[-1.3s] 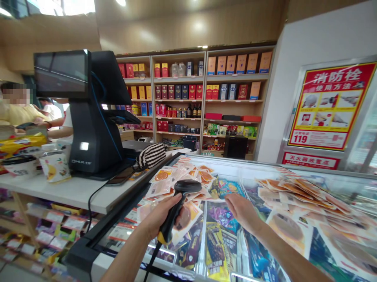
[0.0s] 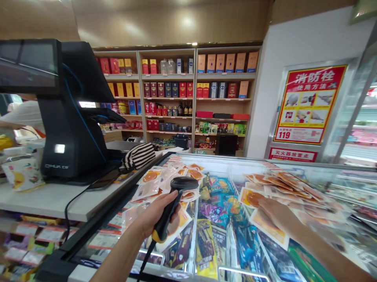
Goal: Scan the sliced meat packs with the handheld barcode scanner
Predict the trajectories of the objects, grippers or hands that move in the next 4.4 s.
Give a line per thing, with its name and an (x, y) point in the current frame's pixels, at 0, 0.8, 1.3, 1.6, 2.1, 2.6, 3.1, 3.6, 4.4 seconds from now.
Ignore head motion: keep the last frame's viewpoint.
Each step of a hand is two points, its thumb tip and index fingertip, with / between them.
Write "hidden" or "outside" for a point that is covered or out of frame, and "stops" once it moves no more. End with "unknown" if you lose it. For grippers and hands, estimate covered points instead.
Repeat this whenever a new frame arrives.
black and yellow barcode scanner: (173, 201) (152, 210) (183, 210) (194, 207) (186, 197) (167, 194) (161, 196) (174, 198) (190, 198)
sliced meat pack: (253, 199) (268, 206) stops
sliced meat pack: hidden (176, 222) (221, 192) (229, 186) (257, 190) (250, 195) stops
sliced meat pack: hidden hidden hidden hidden hidden hidden (188, 191) (215, 190) (246, 185)
left hand: (177, 191)/(180, 204) (156, 200)/(161, 210) (186, 200)/(189, 212) (198, 197)/(200, 208) (190, 187)/(194, 198) (170, 184)/(173, 195) (164, 187)/(167, 196) (177, 188)/(181, 198) (194, 189)/(196, 199)
right hand: (261, 207)/(259, 209) (195, 211)/(187, 212) (232, 188)/(231, 184) (240, 184)/(238, 179) (271, 196)/(263, 196) (236, 192)/(231, 193) (201, 187)/(196, 189) (227, 186)/(227, 186) (255, 183)/(252, 176)

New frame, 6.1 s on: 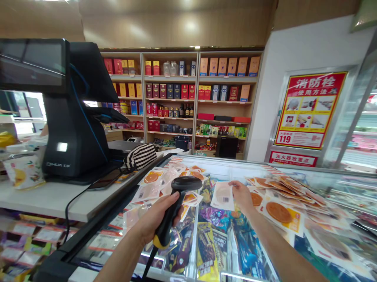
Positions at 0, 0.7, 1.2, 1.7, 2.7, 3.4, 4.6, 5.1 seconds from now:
black and yellow barcode scanner: (176, 203) (199, 203) (190, 200) (167, 198) (178, 205) (190, 183) (197, 195) (199, 197)
sliced meat pack: hidden (255, 186) (282, 198) (291, 211) stops
sliced meat pack: hidden hidden hidden hidden (216, 183) (257, 174) (261, 180) hidden
left hand: (179, 194)/(182, 206) (203, 194)/(205, 204) (194, 190)/(197, 201) (171, 189)/(176, 196) (179, 196)/(181, 210) (193, 176)/(194, 186) (198, 189)/(199, 197) (202, 190)/(202, 199)

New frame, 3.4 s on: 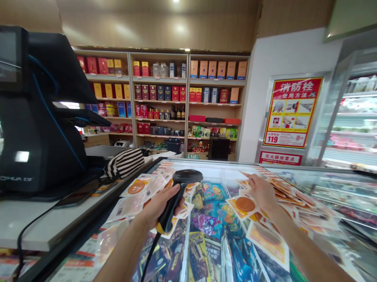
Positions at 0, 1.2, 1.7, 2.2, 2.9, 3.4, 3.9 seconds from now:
black and yellow barcode scanner: (176, 195) (184, 208) (186, 210) (156, 203) (139, 218) (161, 223) (179, 226)
sliced meat pack: hidden (222, 187) hidden hidden (239, 192) hidden hidden
sliced meat pack: hidden hidden hidden hidden (177, 210) (204, 196) (226, 184)
left hand: (180, 186)/(181, 198) (185, 200)/(187, 210) (190, 202)/(190, 213) (161, 193)/(163, 203) (146, 204)/(150, 213) (165, 212)/(168, 227) (183, 214)/(185, 225)
right hand: (250, 181)/(247, 179) (233, 183)/(231, 185) unknown

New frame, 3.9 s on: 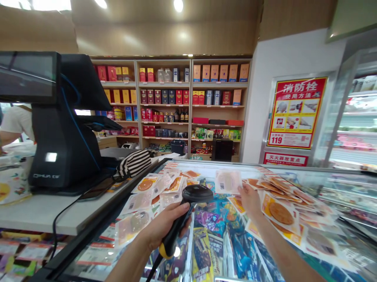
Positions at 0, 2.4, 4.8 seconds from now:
black and yellow barcode scanner: (185, 213) (185, 209) (235, 209)
left hand: (188, 204)/(190, 213) (188, 200)/(191, 209) (156, 178)/(155, 180)
right hand: (240, 186)/(237, 184) (234, 185)/(231, 185) (233, 198)/(221, 203)

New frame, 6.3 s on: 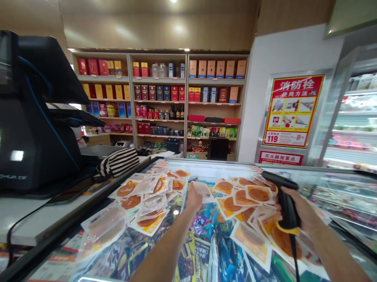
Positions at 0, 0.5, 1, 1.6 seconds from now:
black and yellow barcode scanner: (285, 199) (259, 202) (260, 202) (263, 201)
right hand: (275, 191)/(273, 194) (254, 191)/(249, 194) (257, 191)/(248, 194) (258, 192)/(253, 198)

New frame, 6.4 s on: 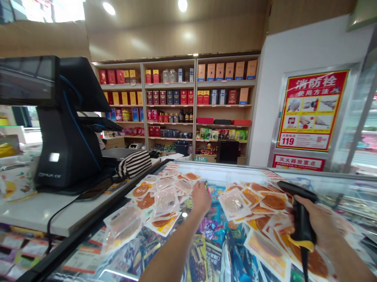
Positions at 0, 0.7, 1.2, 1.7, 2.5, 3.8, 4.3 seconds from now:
black and yellow barcode scanner: (300, 211) (257, 212) (278, 210) (312, 212) (260, 214) (272, 212) (317, 216)
sliced meat pack: (186, 186) (197, 183) (213, 188) (237, 198) (236, 199) (236, 199) hidden
sliced meat pack: (166, 201) (166, 201) (166, 201) (166, 201) (164, 214) (201, 190) (238, 197)
left hand: (206, 195)/(202, 183) (188, 184)/(189, 184) (205, 190)/(206, 192) (240, 208)/(245, 203) (170, 211)/(161, 204) (194, 183)/(194, 184) (236, 204)/(241, 203)
right hand: (290, 200)/(292, 205) (254, 200)/(246, 204) (272, 197)/(266, 207) (306, 200)/(305, 205) (254, 201)/(253, 211) (266, 200)/(263, 213) (306, 202)/(304, 209)

